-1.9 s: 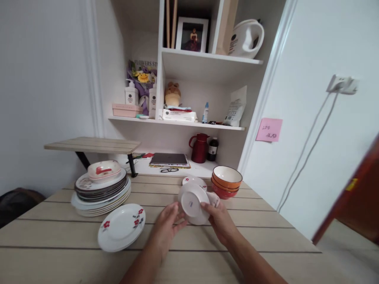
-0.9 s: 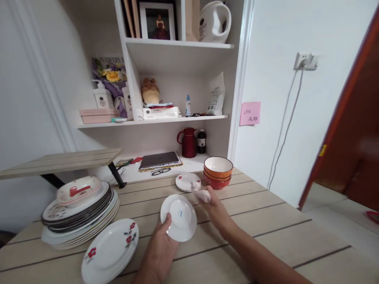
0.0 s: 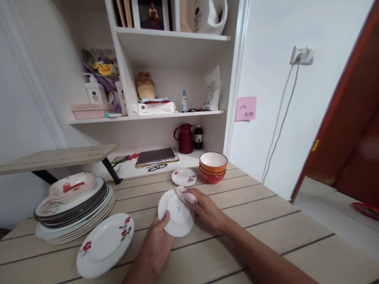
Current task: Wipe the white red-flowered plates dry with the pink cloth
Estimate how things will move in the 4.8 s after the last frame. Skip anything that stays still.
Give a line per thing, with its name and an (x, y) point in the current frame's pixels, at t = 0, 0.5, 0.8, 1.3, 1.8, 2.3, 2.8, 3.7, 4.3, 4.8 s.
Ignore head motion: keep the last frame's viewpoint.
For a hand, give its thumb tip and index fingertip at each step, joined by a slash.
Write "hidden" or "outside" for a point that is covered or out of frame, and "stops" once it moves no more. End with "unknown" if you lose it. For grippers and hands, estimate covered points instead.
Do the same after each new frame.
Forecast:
small white plate with red flowers: (176, 213) (165, 211) (174, 212) (170, 210) (182, 211) (182, 204) (173, 214) (173, 216) (177, 219) (178, 217)
pink cloth: (187, 196) (165, 229) (173, 214) (191, 199) (197, 194) (201, 190) (198, 189) (168, 211) (170, 208) (170, 223)
left hand: (172, 209)/(174, 197) (161, 205)/(171, 201) (164, 204)/(174, 199) (164, 206)/(167, 197) (186, 230)/(189, 215) (156, 202)/(163, 197) (170, 211)/(171, 204) (165, 205)/(177, 200) (161, 203)/(178, 201) (159, 203)/(181, 202)
right hand: (186, 202)/(179, 197) (175, 240)/(157, 230) (182, 219)/(167, 210) (192, 199)/(188, 189) (189, 200)/(185, 192) (191, 201)/(189, 184) (201, 182)/(198, 182) (182, 222)/(164, 208) (181, 218)/(167, 209) (178, 233)/(162, 225)

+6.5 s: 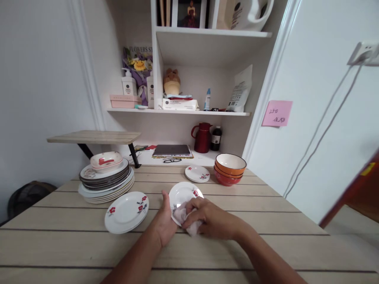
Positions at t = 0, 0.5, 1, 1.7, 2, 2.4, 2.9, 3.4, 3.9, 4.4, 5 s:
pink cloth: (189, 219) (184, 191) (195, 197) (190, 215) (194, 191) (179, 205) (193, 190) (180, 211) (192, 189) (185, 216) (180, 197)
left hand: (168, 191)/(192, 195) (174, 191)/(192, 192) (173, 190)/(188, 190) (171, 190)/(192, 192) (178, 192)/(190, 191) (169, 190)/(189, 190) (181, 193)/(190, 191) (169, 190)/(192, 191) (178, 191)/(190, 192) (170, 190)/(192, 193) (174, 190)/(190, 188)
right hand: (198, 228)/(181, 227) (184, 204)/(179, 187) (199, 206)/(190, 200) (197, 227)/(185, 221) (196, 198)/(190, 191) (188, 217)/(174, 211) (196, 199)/(190, 192) (189, 224)/(178, 222) (196, 198)/(190, 191) (196, 228)/(185, 227) (186, 209)/(176, 200)

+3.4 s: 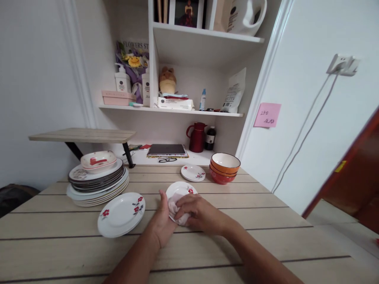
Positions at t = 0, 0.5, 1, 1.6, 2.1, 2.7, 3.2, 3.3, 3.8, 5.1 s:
pink cloth: (178, 211) (189, 188) (183, 216) (178, 196) (195, 194) (190, 216) (182, 196) (180, 203) (197, 193) (181, 187)
left hand: (166, 190)/(190, 191) (175, 191)/(188, 191) (168, 190)/(190, 193) (172, 189)/(188, 188) (175, 191)/(187, 190) (176, 191)/(188, 190) (175, 191)/(188, 190) (173, 190)/(188, 190) (179, 192)/(185, 190) (175, 191)/(188, 191)
right hand: (187, 223)/(176, 222) (193, 197)/(187, 191) (194, 227)/(184, 227) (184, 209)/(174, 200) (199, 204)/(192, 198) (200, 229)/(189, 223) (185, 205)/(178, 200) (185, 211)/(177, 207) (203, 207)/(195, 200) (185, 199)/(178, 193)

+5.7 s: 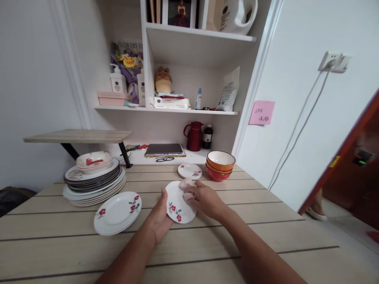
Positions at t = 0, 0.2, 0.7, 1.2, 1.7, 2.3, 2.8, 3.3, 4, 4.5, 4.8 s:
pink cloth: (188, 190) (189, 214) (180, 186) (173, 206) (187, 201) (186, 188) (172, 196) (184, 200) (185, 194) (172, 196) (183, 196)
right hand: (192, 203)/(185, 196) (191, 225)/(185, 216) (181, 197)/(178, 186) (176, 216)/(168, 203) (189, 211)/(186, 202) (184, 198)/(181, 188) (172, 208)/(166, 197) (184, 213)/(178, 201) (183, 203)/(180, 190) (175, 205)/(165, 193) (183, 203)/(176, 191)

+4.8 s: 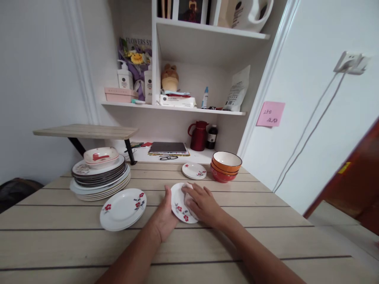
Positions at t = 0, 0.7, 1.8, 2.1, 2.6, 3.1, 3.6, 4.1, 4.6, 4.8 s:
small white plate with red flowers: (186, 203) (182, 197) (191, 196) (192, 198) (190, 193) (188, 198) (185, 200) (185, 199) stops
pink cloth: (188, 195) (186, 198) (194, 198) (194, 199) (192, 197) (194, 200) (186, 195) (191, 201) (186, 190) (186, 194)
left hand: (169, 185)/(188, 185) (181, 191)/(182, 184) (177, 197)/(180, 187) (181, 198)/(182, 184) (181, 199)/(187, 187) (193, 210)/(195, 194) (184, 199)/(188, 187) (194, 212)/(204, 200) (180, 197)/(182, 183) (185, 202)/(192, 188)
right hand: (188, 202)/(181, 190) (199, 182)/(192, 178) (195, 190)/(188, 189) (197, 189)/(188, 188) (194, 188)/(185, 189) (193, 187)/(183, 190) (193, 190)/(181, 188) (200, 184)/(184, 191) (200, 184)/(181, 182) (199, 184)/(181, 185)

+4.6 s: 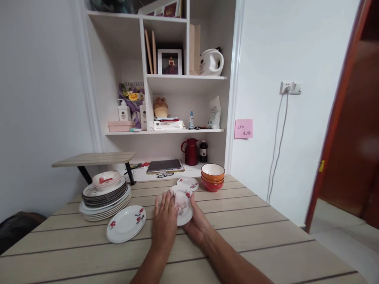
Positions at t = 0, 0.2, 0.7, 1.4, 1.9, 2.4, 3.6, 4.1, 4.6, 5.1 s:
small white plate with red flowers: (179, 205) (178, 207) (179, 205) (179, 207) (179, 209) (177, 211) (187, 205) (176, 220) (192, 198) (181, 214)
pink cloth: (179, 201) (180, 204) (177, 204) (186, 206) (168, 202) (179, 204) (184, 208) (179, 209) (185, 211) (181, 217)
left hand: (175, 208)/(176, 195) (180, 212)/(184, 199) (175, 209)/(177, 195) (185, 216)/(191, 201) (166, 205)/(166, 191) (184, 217)/(187, 201) (189, 224)/(196, 210) (183, 215)/(186, 198) (191, 225)/(199, 211) (181, 213)/(183, 199)
right hand: (190, 194)/(175, 195) (190, 195)/(176, 197) (189, 194)/(178, 193) (192, 193)/(177, 197) (190, 195)/(175, 197) (188, 196)/(172, 202) (198, 190)/(182, 196) (185, 198)/(172, 207) (205, 186)/(185, 191) (192, 195)/(176, 201)

